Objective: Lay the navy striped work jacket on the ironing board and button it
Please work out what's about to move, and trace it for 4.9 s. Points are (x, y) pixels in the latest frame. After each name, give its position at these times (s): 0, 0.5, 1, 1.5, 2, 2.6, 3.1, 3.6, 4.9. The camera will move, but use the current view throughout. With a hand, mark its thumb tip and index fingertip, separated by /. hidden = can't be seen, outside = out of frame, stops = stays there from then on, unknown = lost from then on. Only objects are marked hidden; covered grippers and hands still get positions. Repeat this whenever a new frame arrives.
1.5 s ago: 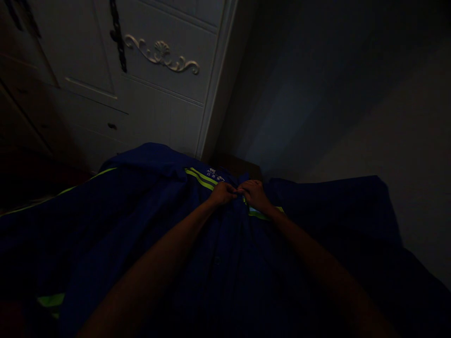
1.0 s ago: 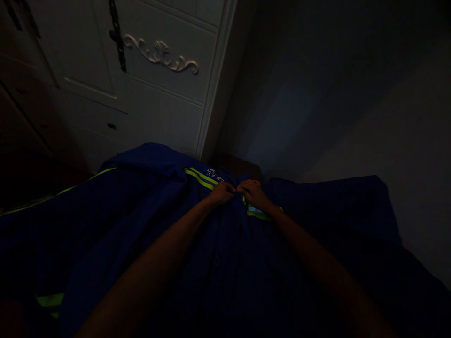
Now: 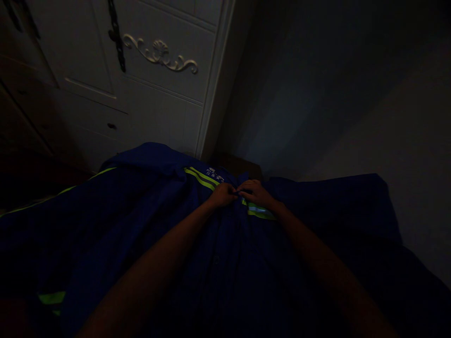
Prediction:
navy work jacket with reflective stripes: (228, 250) (228, 249) (228, 249) (229, 250) (228, 249) (228, 248) (228, 248) (230, 247) (214, 280)
left hand: (235, 198)/(236, 196) (232, 197)/(235, 197) (232, 195)/(235, 196) (236, 197)/(235, 197) (234, 191)/(235, 192) (232, 191)/(232, 194) (240, 191)/(239, 182) (233, 197)/(234, 192) outside/(202, 311)
right hand: (239, 193)/(236, 193) (239, 194)/(236, 193) (241, 195)/(237, 194) (240, 196)/(236, 194) (238, 192)/(235, 187) (243, 183)/(247, 172) (241, 192)/(234, 179) (248, 186)/(248, 170) (241, 233)/(223, 230)

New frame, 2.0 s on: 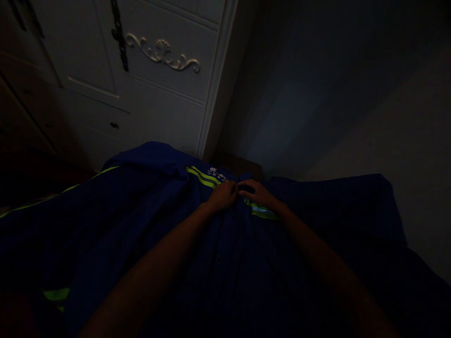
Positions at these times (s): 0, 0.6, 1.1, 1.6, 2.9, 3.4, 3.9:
navy work jacket with reflective stripes: (230, 249) (230, 248) (229, 247) (231, 247) (216, 279) stops
left hand: (236, 191)/(237, 191) (233, 190)/(234, 194) (242, 191)/(241, 182) (235, 197)/(235, 191) outside/(204, 310) outside/(200, 316) outside
right hand: (240, 191)/(237, 186) (244, 183)/(249, 172) (243, 191)/(236, 179) (249, 185)/(250, 170) (243, 232)/(225, 230) (226, 232)/(225, 231) (228, 220)/(220, 216)

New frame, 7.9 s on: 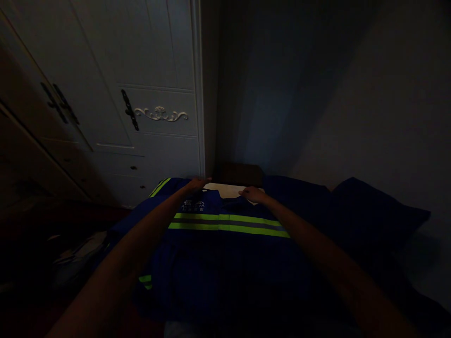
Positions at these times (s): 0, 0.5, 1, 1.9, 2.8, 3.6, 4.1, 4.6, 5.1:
left hand: (211, 180)/(204, 189) (223, 194)/(214, 193) unknown
right hand: (239, 192)/(243, 197) (239, 202)/(241, 198) (264, 182)/(260, 179) (266, 179)/(260, 177) (233, 181)/(229, 182) (240, 187)/(237, 181) (245, 172)/(244, 173) (251, 182)/(248, 176) (239, 204)/(243, 194)

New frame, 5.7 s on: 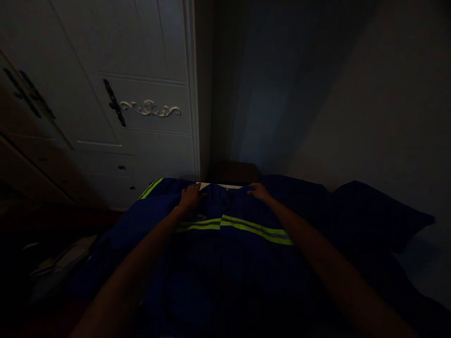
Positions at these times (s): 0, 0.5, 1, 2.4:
left hand: (205, 194)/(202, 185) (202, 181)/(198, 181) (222, 206)/(219, 195) (203, 198)/(205, 199)
right hand: (248, 192)/(246, 187) (246, 184)/(243, 181) (223, 201)/(228, 190) (223, 201)/(227, 192)

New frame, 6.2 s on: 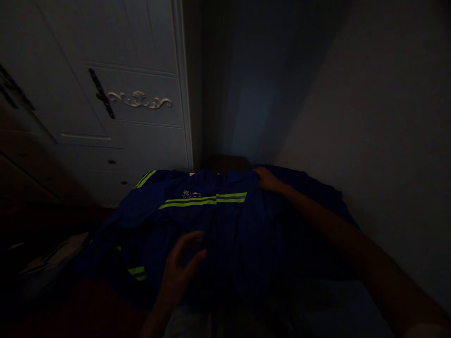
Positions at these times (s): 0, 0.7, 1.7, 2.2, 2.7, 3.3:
left hand: (204, 249)/(199, 234) (249, 301)/(255, 278) (181, 265)/(180, 300) (192, 181)/(188, 177) (184, 163)/(182, 164) (188, 161)/(185, 159)
right hand: (259, 181)/(250, 172) (257, 201)/(256, 203) unknown

